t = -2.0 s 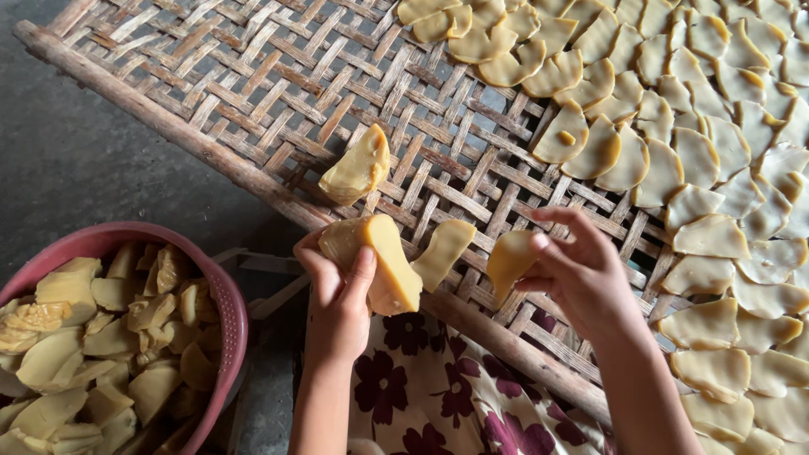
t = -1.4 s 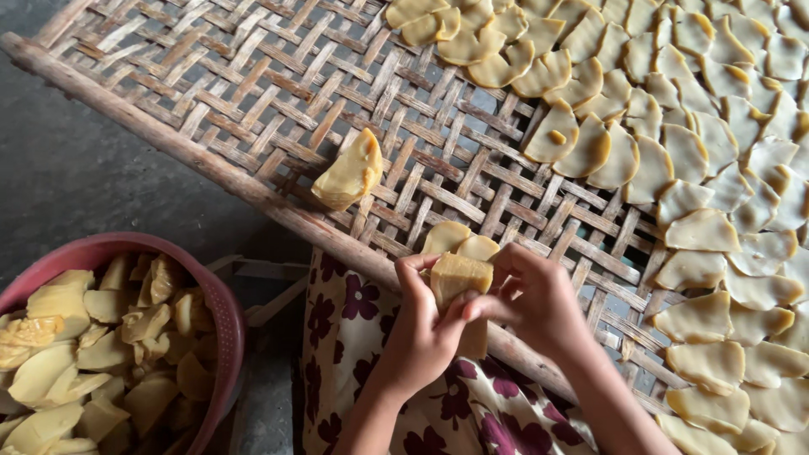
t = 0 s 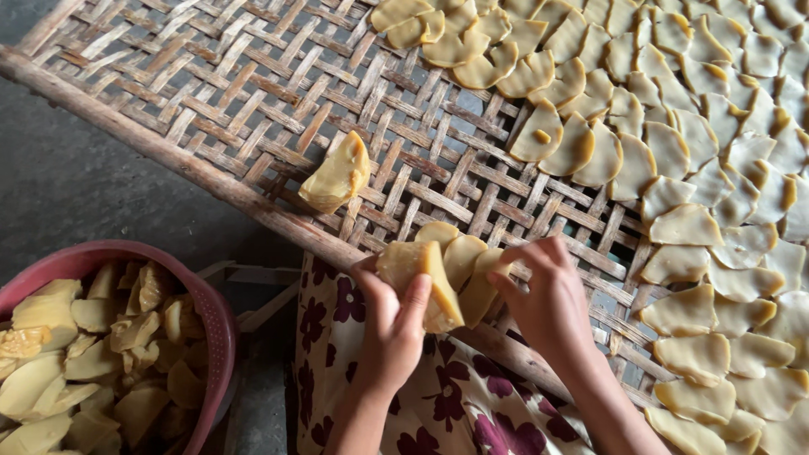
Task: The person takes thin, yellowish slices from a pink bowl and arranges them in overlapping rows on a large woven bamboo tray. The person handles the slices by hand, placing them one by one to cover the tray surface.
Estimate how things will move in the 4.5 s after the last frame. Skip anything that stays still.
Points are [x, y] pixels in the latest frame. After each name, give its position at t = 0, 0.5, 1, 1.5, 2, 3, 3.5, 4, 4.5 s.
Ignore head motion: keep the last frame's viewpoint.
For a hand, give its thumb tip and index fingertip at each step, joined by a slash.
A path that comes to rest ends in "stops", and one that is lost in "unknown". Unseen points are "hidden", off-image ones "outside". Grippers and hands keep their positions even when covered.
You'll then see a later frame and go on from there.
stack of oblong yellow slices: [421, 281] [478, 287] [468, 276] [434, 254] [531, 306] [467, 272] [551, 313] [557, 309] [500, 274]
thin yellow slice: [482, 286] [513, 270] stops
thin yellow slice: hidden hidden [530, 273] [531, 294] [570, 277] stops
left hand: [418, 275]/[396, 257] [483, 292]/[467, 272] [470, 271]/[451, 242] [424, 243]/[407, 224] [541, 315]/[520, 292] [447, 269]/[431, 254] [561, 325]/[546, 313] [561, 314]/[549, 304] [477, 268]/[474, 258]
right hand: [494, 277]/[503, 255] [500, 303]/[500, 295] [538, 272]/[534, 264] [529, 296]/[539, 274] [539, 325]/[551, 296] [615, 298]/[609, 281] [553, 332]/[570, 314] [566, 333]/[573, 326] [674, 307]/[662, 289]

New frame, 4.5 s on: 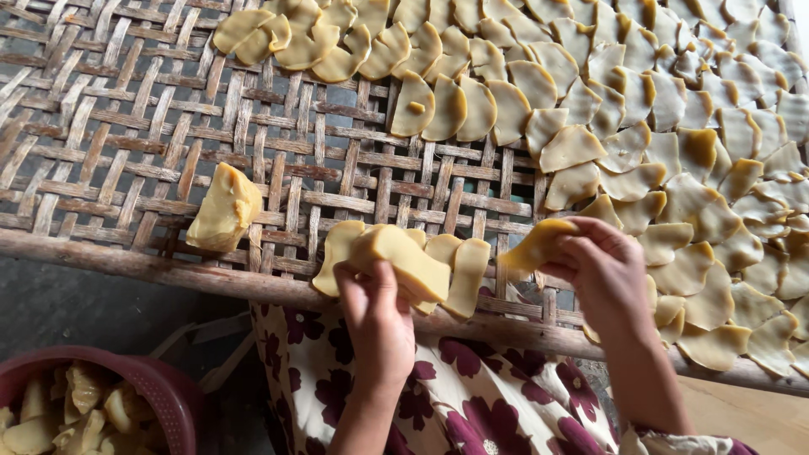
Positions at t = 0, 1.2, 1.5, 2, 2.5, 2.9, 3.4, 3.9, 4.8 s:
stack of oblong yellow slices: [402, 263] [473, 273] [446, 254] [434, 260] [464, 271] [462, 273] [476, 276] [503, 278] [458, 266]
thin yellow slice: [535, 248] [502, 276] [493, 284] stops
thin yellow slice: hidden [502, 270] [536, 241] [532, 281] [528, 287] [533, 267] [522, 286] [516, 295] [504, 314]
left hand: [376, 266]/[376, 255] [470, 273]/[463, 271] [419, 262]/[418, 253] [410, 258]/[410, 255] [445, 265]/[447, 260] [447, 264]/[447, 262] [461, 266]/[462, 264] [496, 283]/[494, 273] [426, 257]/[436, 253]
right hand: [567, 238]/[555, 224] [515, 276]/[512, 262] [585, 234]/[563, 229] [541, 291]/[534, 262] [525, 294]/[521, 271] [540, 286]/[545, 260] [539, 286]/[543, 264] [517, 296]/[518, 283] [561, 287]/[564, 257]

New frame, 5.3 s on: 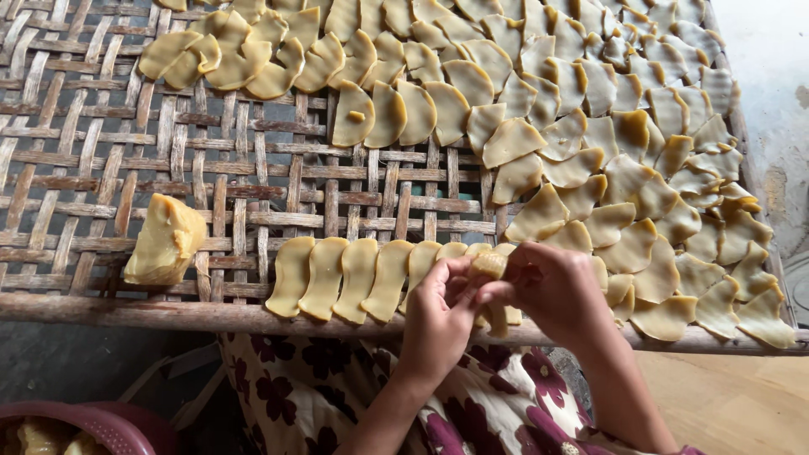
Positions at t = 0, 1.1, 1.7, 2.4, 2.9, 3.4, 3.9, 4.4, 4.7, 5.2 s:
stack of oblong yellow slices: [489, 272] [441, 256] [449, 248] [212, 262] [245, 273] [293, 244] [289, 249] [278, 276] [331, 250] [339, 236]
thin yellow slice: hidden hidden hidden hidden hidden hidden [335, 205] [336, 222] [322, 209] [322, 209]
left hand: [488, 279]/[484, 264] [399, 239]/[416, 233] [440, 255]/[437, 245] [172, 287]/[174, 266] [190, 306]/[202, 291] [297, 261]/[287, 253] [261, 265]/[279, 255] [231, 300]/[253, 286] [324, 262]/[330, 255] [310, 251]/[320, 241]
right hand: [489, 293]/[506, 276] [526, 285]/[538, 232] [456, 273]/[471, 256] [310, 219]/[321, 188] [315, 220]/[300, 206] [318, 253]/[311, 246] [328, 220]/[340, 190] [341, 211]/[334, 189] [335, 271]/[333, 235] [370, 223]/[367, 194]

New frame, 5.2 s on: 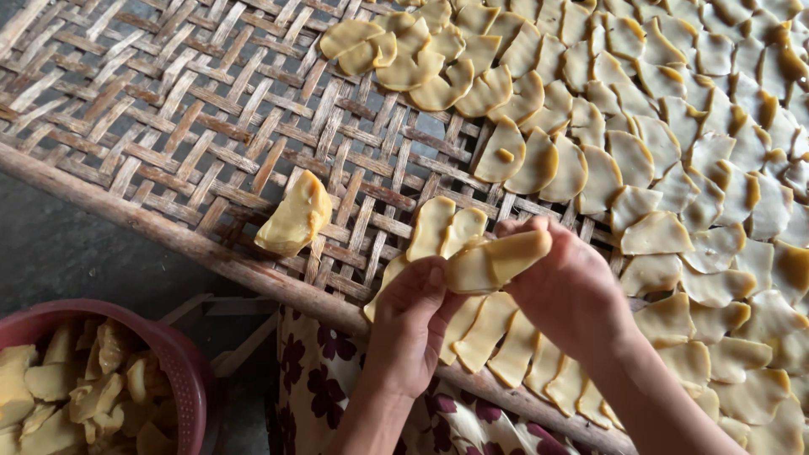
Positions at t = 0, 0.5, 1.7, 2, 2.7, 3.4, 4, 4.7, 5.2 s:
stack of oblong yellow slices: [470, 270] [431, 306] [488, 299] [439, 299] [508, 283] [501, 290] [521, 334] [588, 285] [589, 282]
thin yellow slice: [516, 253] [488, 251] [493, 247] stops
thin yellow slice: hidden hidden [536, 269] [525, 259] [523, 252] stops
thin yellow slice: hidden hidden hidden hidden hidden [554, 282] [553, 276] [552, 265] [552, 265]
left hand: [437, 274]/[449, 267] [395, 322]/[401, 305] [441, 295]/[455, 301] [389, 300]/[415, 302] [503, 302]/[506, 307] [475, 278]/[469, 288] [492, 334]/[486, 325] [525, 296]/[560, 297] [354, 232]/[327, 237]
right hand: [519, 276]/[523, 245] [496, 251]/[516, 217] [523, 271]/[548, 238] [523, 255]/[554, 221] [523, 307]/[517, 292] [582, 296]/[564, 273] [553, 276]/[567, 252] [596, 286]/[610, 263] [496, 266]/[518, 209]

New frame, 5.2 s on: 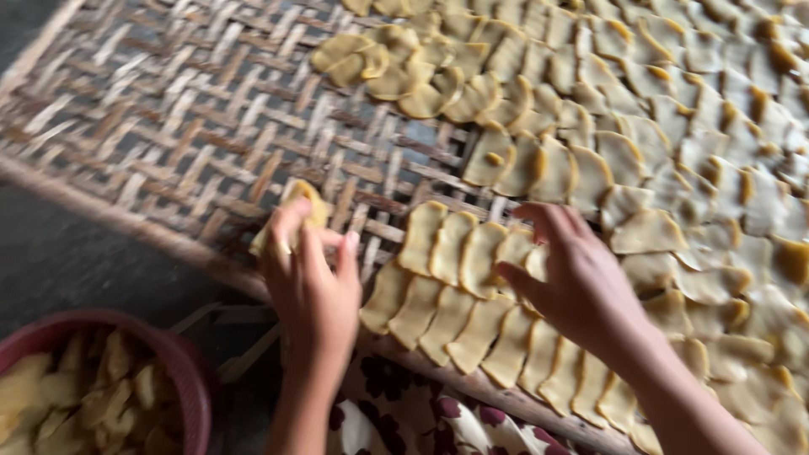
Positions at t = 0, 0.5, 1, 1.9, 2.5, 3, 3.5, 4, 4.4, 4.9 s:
wedge-shaped stack of yellow slices: [295, 215] [329, 242] [393, 248] [463, 286] [490, 289] [493, 299] stops
left hand: [357, 238]/[331, 244] [306, 247]/[309, 228] [354, 251]/[350, 225] [478, 289]/[451, 267] [510, 289]/[483, 276] [507, 290]/[486, 277] [510, 291]/[487, 276] [518, 295]/[489, 282] [512, 290]/[486, 281] [512, 290]/[487, 282]
right hand: [497, 268]/[518, 212] [374, 261]/[362, 234] [393, 259]/[394, 211] [487, 297]/[491, 284] [529, 303]/[531, 298] [528, 299]/[526, 298] [530, 298]/[520, 291] [525, 307]/[529, 303] [524, 301]/[532, 297] [527, 298]/[528, 300]

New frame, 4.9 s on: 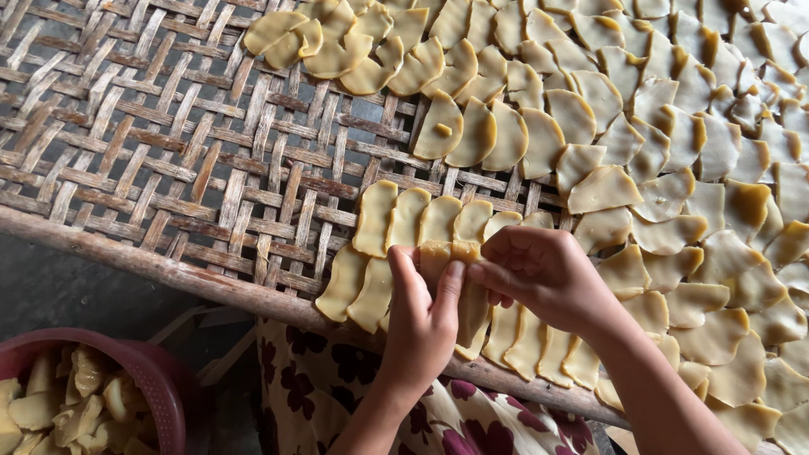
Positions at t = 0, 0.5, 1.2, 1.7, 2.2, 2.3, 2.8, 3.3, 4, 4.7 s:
wedge-shaped stack of yellow slices: [451, 274] [440, 258] [512, 283] [519, 272] [479, 266] [492, 273] [504, 269] [499, 253] [477, 258] [467, 242]
thin yellow slice: hidden [584, 235] hidden hidden [572, 283] [572, 283] [572, 283] [572, 283] [572, 283] hidden
thin yellow slice: hidden hidden hidden [551, 265] [608, 226] [579, 240] [531, 254] stops
thin yellow slice: hidden hidden hidden hidden hidden hidden hidden [547, 220] [527, 196] [541, 183]
left hand: [458, 264]/[436, 259] [420, 252]/[407, 245] [510, 275]/[490, 265] [531, 279]/[507, 258] [452, 253]/[445, 250] [467, 260]/[457, 253] [515, 266]/[494, 264] [485, 249]/[469, 250] [467, 244]/[453, 244] [459, 237]/[445, 229]
right hand: [476, 270]/[480, 271] [584, 231]/[595, 222] [553, 288]/[563, 272] [557, 286]/[555, 277] [611, 235]/[608, 222] [576, 249]/[584, 221] [523, 280]/[537, 269] [552, 237]/[553, 211] [550, 199]/[539, 185] [526, 202]/[514, 202]

